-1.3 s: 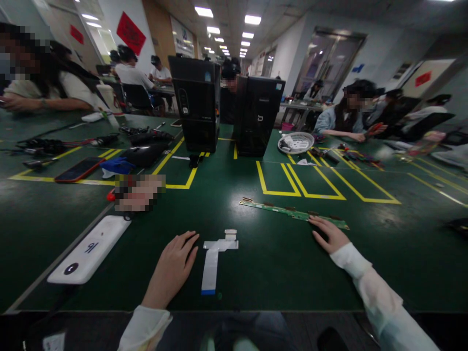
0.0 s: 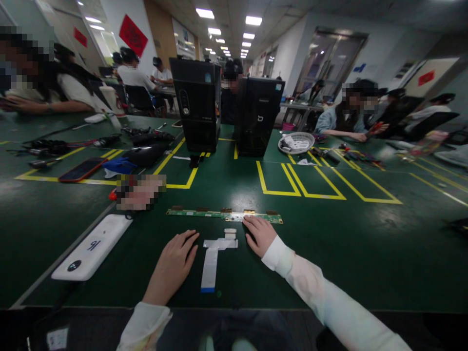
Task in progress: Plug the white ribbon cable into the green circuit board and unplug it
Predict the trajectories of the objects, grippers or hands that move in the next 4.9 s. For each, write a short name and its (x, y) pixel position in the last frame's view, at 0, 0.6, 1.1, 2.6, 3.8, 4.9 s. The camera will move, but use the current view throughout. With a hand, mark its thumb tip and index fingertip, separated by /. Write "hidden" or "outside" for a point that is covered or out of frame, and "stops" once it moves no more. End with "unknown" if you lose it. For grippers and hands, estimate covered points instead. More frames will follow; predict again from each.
long green circuit board: (224, 214) (219, 218) stops
white ribbon cable: (214, 253) (214, 253) (214, 253) (219, 243) (222, 262) (221, 249)
left hand: (196, 247)/(199, 234) (196, 247)/(199, 234) (195, 247)/(199, 234) (244, 251)/(243, 235) (236, 246)/(243, 234) (206, 247)/(208, 233)
right hand: (247, 235)/(242, 222) (247, 234)/(238, 224) (257, 231)/(248, 222) (250, 237)/(243, 225) stops

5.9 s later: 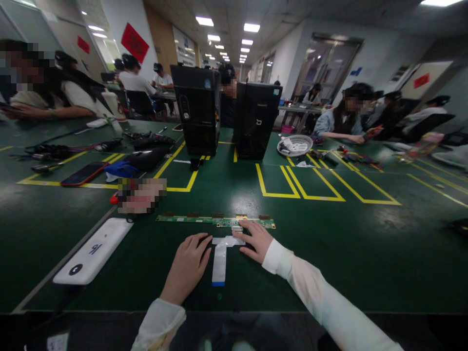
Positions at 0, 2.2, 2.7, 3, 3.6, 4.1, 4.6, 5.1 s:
long green circuit board: (217, 221) (374, 231) (371, 223) stops
white ribbon cable: (222, 252) (348, 226) (347, 219) (347, 221) (311, 213) (241, 219) (219, 245) (219, 246)
left hand: (209, 249)/(213, 238) (209, 249)/(213, 236) (209, 249)/(213, 236) (209, 248)/(213, 237) (209, 249)/(213, 236) (208, 249)/(214, 237) (215, 258)/(222, 246) (214, 257)/(221, 246)
right hand: (241, 250)/(233, 234) (366, 241)/(369, 236) (362, 230)/(368, 230) (361, 231)/(366, 231) (330, 221)/(325, 216) (259, 219)/(253, 212) (233, 250)/(223, 234) (316, 215)/(324, 209)

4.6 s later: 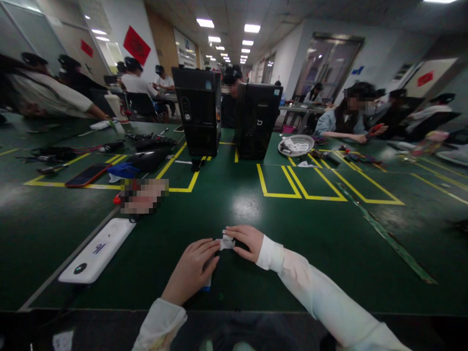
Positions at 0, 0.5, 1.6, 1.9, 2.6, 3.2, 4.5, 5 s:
long green circuit board: (377, 226) (377, 226) (341, 225) (313, 222) (248, 216) (219, 219) (219, 218) (217, 225)
white ribbon cable: (220, 245) (220, 246) (220, 246) (212, 254) (216, 250) (217, 255) (210, 249) (217, 251)
left hand: (217, 258)/(224, 245) (215, 256)/(223, 246) (214, 255)/(221, 242) (209, 249)/(214, 237) (212, 253)/(220, 243) (214, 256)/(223, 247) (236, 257)/(237, 243) (245, 261)/(244, 243)
right hand: (234, 250)/(224, 234) (318, 215)/(326, 209) (348, 246)/(355, 239) (335, 247)/(333, 234) (273, 231)/(268, 220) (241, 239)/(239, 223) (249, 237)/(245, 222) (247, 243)/(243, 226)

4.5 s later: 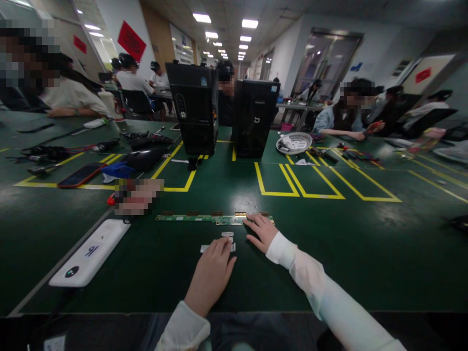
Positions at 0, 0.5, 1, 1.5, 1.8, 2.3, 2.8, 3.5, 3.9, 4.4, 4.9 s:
long green circuit board: (216, 218) (213, 225) (213, 225) (214, 224) (213, 224) (214, 225) (213, 226) (211, 226) (213, 226) (216, 227) (261, 226)
white ribbon cable: (207, 250) (214, 251) (214, 251) (213, 249) (213, 248) (213, 247) (223, 264) (219, 255) (222, 255) (227, 257) (276, 257)
left hand: (233, 257)/(234, 243) (242, 261)/(241, 243) (244, 259)/(241, 240) (240, 258)/(242, 241) (241, 258)/(243, 241) (241, 255)/(244, 239) (236, 252)/(245, 239) (199, 250)/(203, 238) (199, 251)/(203, 238) unknown
right hand: (246, 236)/(243, 221) (245, 242)/(241, 226) (244, 244)/(240, 227) (244, 246)/(240, 227) (245, 247)/(240, 228) (244, 247)/(240, 227) (243, 246)/(240, 226) (242, 247)/(234, 233) (245, 255)/(236, 238) (246, 256)/(238, 238) (296, 258)/(285, 240)

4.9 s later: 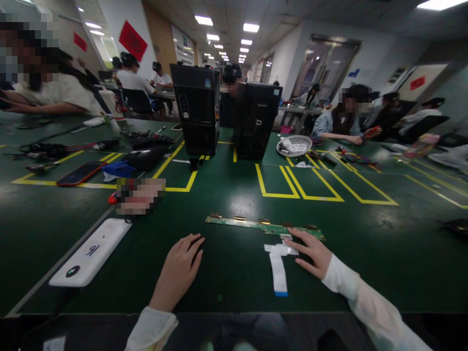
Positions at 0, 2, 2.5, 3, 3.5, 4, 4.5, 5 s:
long green circuit board: (264, 227) (372, 222) stops
white ribbon cable: (277, 258) (347, 218) (326, 215) (246, 217) (223, 248) (220, 259) stops
right hand: (297, 259)/(286, 241) (359, 227)/(368, 230) (342, 221)/(339, 218) (262, 215)/(258, 211) (243, 242)/(236, 235) (240, 247)/(232, 242) (246, 239)/(238, 231) (336, 211)/(348, 209)

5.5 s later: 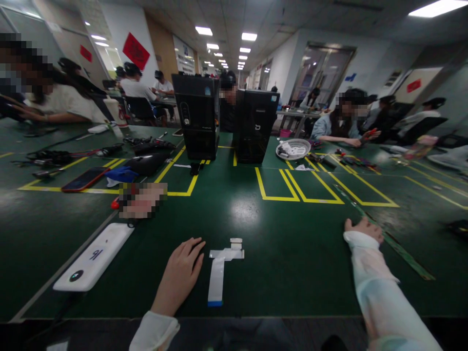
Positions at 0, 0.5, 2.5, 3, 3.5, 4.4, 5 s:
long green circuit board: (374, 225) (374, 225) (365, 219) (363, 219) (348, 228) (257, 210) (240, 211)
right hand: (349, 218)/(365, 218) (351, 218)/(364, 221) (403, 238)/(409, 242) (396, 237)/(405, 244) (374, 246)/(382, 245) (292, 225)/(289, 216) (267, 218)/(264, 210)

